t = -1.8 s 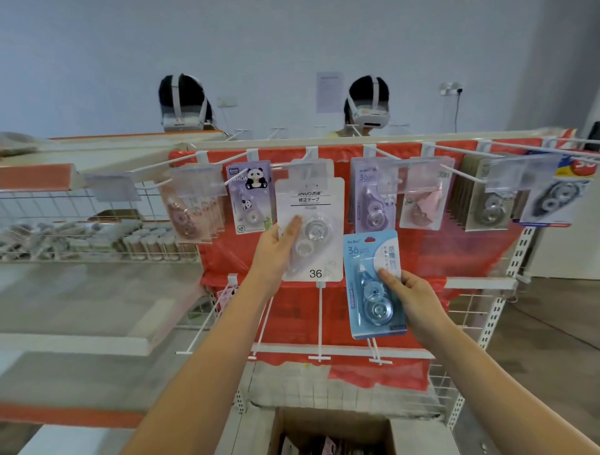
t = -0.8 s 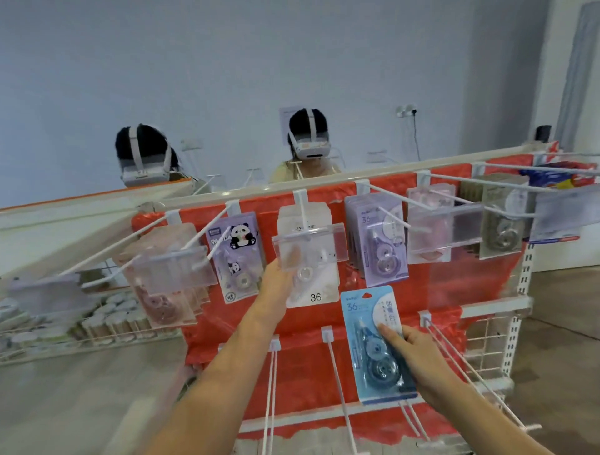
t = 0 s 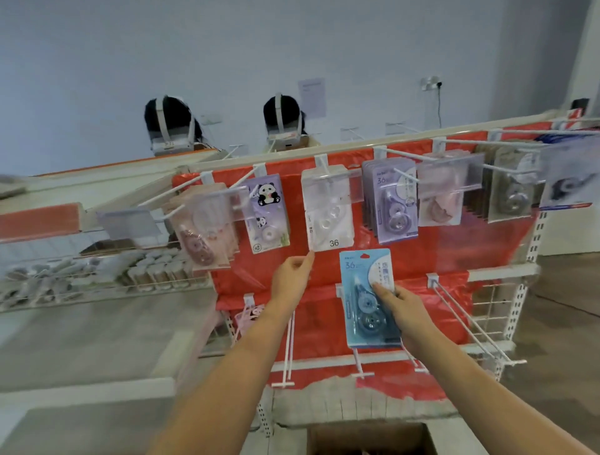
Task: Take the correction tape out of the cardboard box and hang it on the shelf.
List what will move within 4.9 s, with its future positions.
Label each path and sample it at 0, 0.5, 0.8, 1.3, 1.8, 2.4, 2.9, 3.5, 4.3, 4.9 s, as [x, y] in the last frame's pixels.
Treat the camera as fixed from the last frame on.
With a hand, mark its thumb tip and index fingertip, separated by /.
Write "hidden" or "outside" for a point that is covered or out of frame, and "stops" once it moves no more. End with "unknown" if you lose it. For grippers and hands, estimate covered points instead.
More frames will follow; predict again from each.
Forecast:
light blue correction tape pack: [370, 298] [360, 392] [344, 445] [331, 427] [324, 393] [287, 356] [294, 328] [295, 291] hidden hidden
left hand: [314, 250]/[313, 263] [315, 402]/[313, 394] [295, 437]/[296, 436] [307, 438]/[305, 437] [316, 444]/[312, 442] [309, 419]/[308, 417] [299, 418]/[297, 418] [292, 425]/[293, 421] outside outside
right hand: [370, 283]/[366, 287] [362, 391]/[357, 394] [340, 435]/[338, 437] [329, 423]/[327, 424] [326, 413]/[323, 414] [294, 407]/[291, 408] [294, 360]/[293, 366] [295, 323]/[304, 318] outside outside

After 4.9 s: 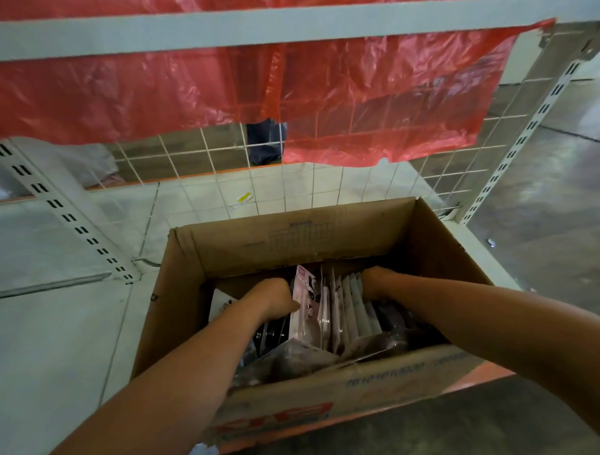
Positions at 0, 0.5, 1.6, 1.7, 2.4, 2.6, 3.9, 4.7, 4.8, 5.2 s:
pink panda correction tape pack: [305, 306] [305, 306] [298, 315] [299, 317] [210, 164] outside hidden hidden hidden hidden
light blue correction tape pack: hidden [353, 304] [352, 294] [356, 292] [381, 163] outside hidden hidden hidden hidden
left hand: [295, 303]/[280, 306] [296, 302]/[291, 293] [311, 312]/[305, 303] [308, 307]/[303, 300] [221, 179]/[246, 163] outside/[122, 6] unknown
right hand: [363, 299]/[365, 291] [346, 294]/[346, 299] [325, 278]/[343, 293] [326, 275]/[342, 293] [360, 90]/[350, 124] unknown

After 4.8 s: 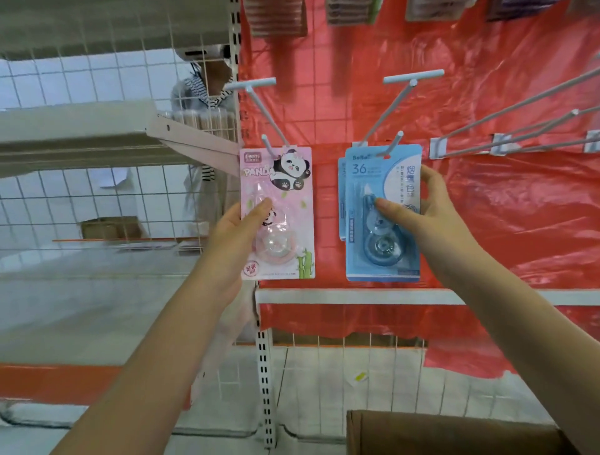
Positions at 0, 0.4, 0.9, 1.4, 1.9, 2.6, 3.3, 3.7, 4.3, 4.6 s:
pink panda correction tape pack: [277, 213] [294, 205] [299, 203] [298, 171] stops
light blue correction tape pack: [383, 212] [357, 198] [348, 191] [339, 198] stops
black correction tape in colorful 36 pack: hidden hidden hidden hidden outside outside outside outside outside [423, 400]
light blue correction tape pack: hidden hidden hidden hidden hidden outside outside outside outside [521, 420]
left hand: [270, 200]/[277, 196] [287, 192]/[277, 207] [292, 201]/[277, 216] [385, 315]/[374, 315] outside outside outside outside [434, 443]/[438, 449] [407, 366]/[412, 374]
right hand: [372, 201]/[398, 167] [353, 194]/[377, 166] [354, 200]/[379, 187] [426, 303]/[430, 303] outside outside outside outside outside [526, 408]/[520, 404]

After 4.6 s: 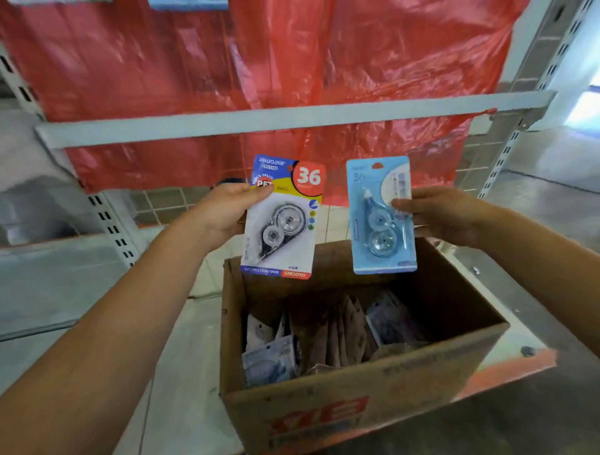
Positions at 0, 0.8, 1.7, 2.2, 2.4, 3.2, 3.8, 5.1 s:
black correction tape in colorful 36 pack: [283, 218] outside outside outside outside outside hidden hidden
light blue correction tape pack: [382, 215] outside outside outside outside outside stops
left hand: [273, 190]/[277, 196] outside unknown
right hand: [389, 206]/[384, 204] outside outside outside outside outside unknown

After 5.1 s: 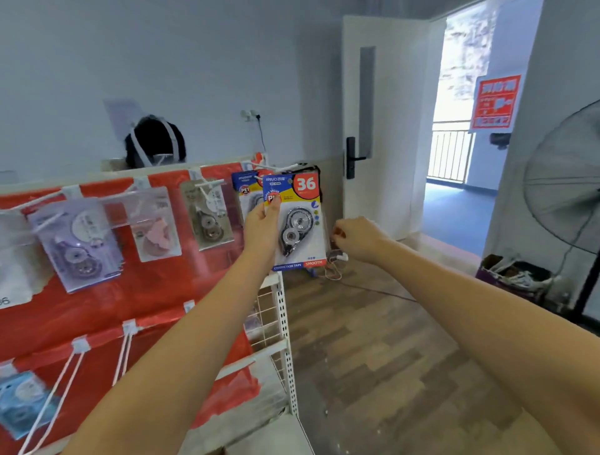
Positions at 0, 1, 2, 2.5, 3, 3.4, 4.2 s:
black correction tape in colorful 36 pack: [294, 220] [260, 207] [268, 202] [268, 202] hidden hidden hidden
left hand: [277, 196]/[283, 206] [254, 190]/[258, 201] [163, 299]/[157, 300] outside outside outside outside
right hand: [337, 231]/[337, 237] [310, 247]/[307, 251] [212, 275]/[212, 272] [140, 439]/[145, 431] outside outside outside

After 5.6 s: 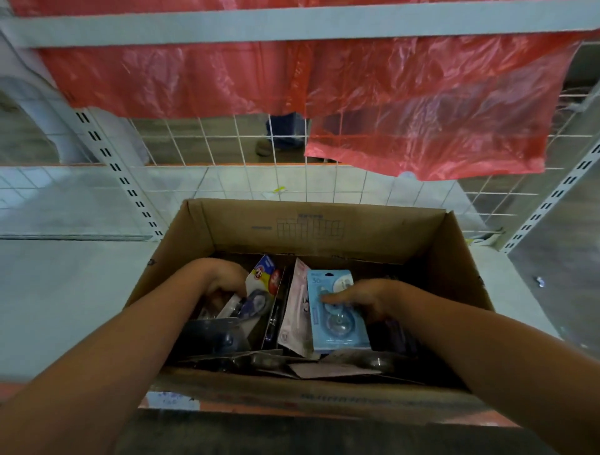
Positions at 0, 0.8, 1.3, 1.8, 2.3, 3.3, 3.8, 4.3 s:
purple correction tape in colorful 36 pack: [251, 296] [206, 226] outside hidden hidden hidden hidden hidden
light blue correction tape pack: [337, 311] [318, 220] outside hidden hidden outside stops
left hand: [243, 297]/[253, 295] [219, 203]/[229, 209] outside unknown
right hand: [320, 306]/[325, 308] [310, 226]/[303, 204] outside unknown

